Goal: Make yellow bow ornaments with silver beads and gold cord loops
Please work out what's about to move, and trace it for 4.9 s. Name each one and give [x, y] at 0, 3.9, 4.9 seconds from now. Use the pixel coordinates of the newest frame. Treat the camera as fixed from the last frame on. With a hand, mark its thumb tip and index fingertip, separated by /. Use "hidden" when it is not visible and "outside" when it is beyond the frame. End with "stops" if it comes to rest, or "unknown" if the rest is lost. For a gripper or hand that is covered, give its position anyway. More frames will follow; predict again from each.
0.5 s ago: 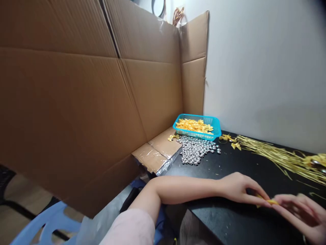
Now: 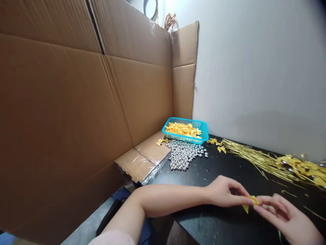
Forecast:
yellow ribbon bow with gold cord: [252, 201] [244, 193] [253, 191]
left hand: [254, 206]/[253, 199] [276, 168]/[283, 152] [259, 192]/[252, 196]
right hand: [254, 207]/[268, 211] [240, 196]/[260, 199] [258, 201]/[281, 207]

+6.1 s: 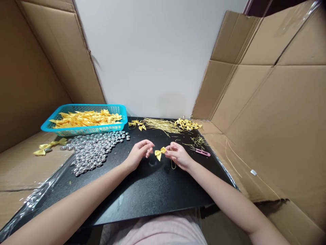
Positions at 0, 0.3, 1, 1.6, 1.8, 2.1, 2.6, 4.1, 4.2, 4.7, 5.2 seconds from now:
yellow ribbon bow with gold cord: [160, 152] [160, 152] [160, 152] [157, 146] [157, 147] [155, 148] [159, 149] [163, 151] stops
left hand: [153, 144]/[153, 148] [160, 153]/[157, 157] [157, 152]/[159, 151] [159, 148]/[159, 150] [158, 148]/[158, 149] [158, 149]/[155, 148] [161, 151]/[155, 153] [162, 153]/[156, 155] stops
right hand: [164, 153]/[175, 150] [164, 152]/[175, 150] [164, 153]/[176, 150] [166, 153]/[171, 157] [164, 154]/[170, 164] [166, 152]/[172, 161] [164, 151]/[160, 156] [167, 153]/[170, 160] [167, 154]/[169, 160] [166, 155]/[166, 161] [166, 155]/[166, 162]

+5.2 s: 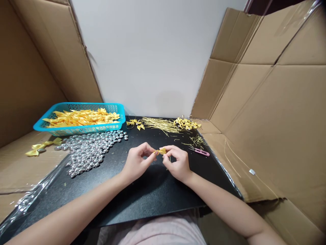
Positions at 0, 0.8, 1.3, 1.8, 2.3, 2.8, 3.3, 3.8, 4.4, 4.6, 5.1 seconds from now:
left hand: [159, 154]/[154, 156] [161, 153]/[159, 150] [162, 155]/[161, 148] [160, 155]/[158, 151] [156, 155]/[151, 162] [156, 154]/[149, 160] stops

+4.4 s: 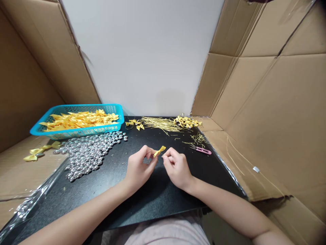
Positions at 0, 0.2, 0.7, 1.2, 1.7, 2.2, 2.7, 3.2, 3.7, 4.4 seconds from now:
yellow ribbon bow with gold cord: [159, 151] [159, 151] [159, 151] [160, 152] [160, 149] [160, 151] [160, 153] [161, 155] [159, 158] [157, 158]
left hand: [156, 155]/[147, 162] [156, 156]/[147, 162] [156, 155]/[147, 162] [156, 157]/[151, 166] [157, 155]/[154, 155] [159, 156]/[162, 150] [158, 156]/[159, 147] [159, 156]/[162, 152] [159, 162]/[158, 161] [156, 161]/[158, 149]

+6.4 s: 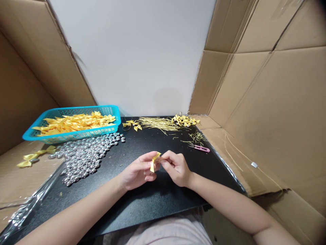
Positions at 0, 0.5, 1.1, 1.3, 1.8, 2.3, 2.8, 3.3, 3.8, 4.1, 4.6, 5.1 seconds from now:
left hand: [152, 165]/[154, 155] [153, 166]/[156, 156] [155, 167]/[160, 158] [155, 167]/[159, 159] [153, 167]/[158, 159] [156, 168]/[160, 162] [154, 165]/[157, 158] stops

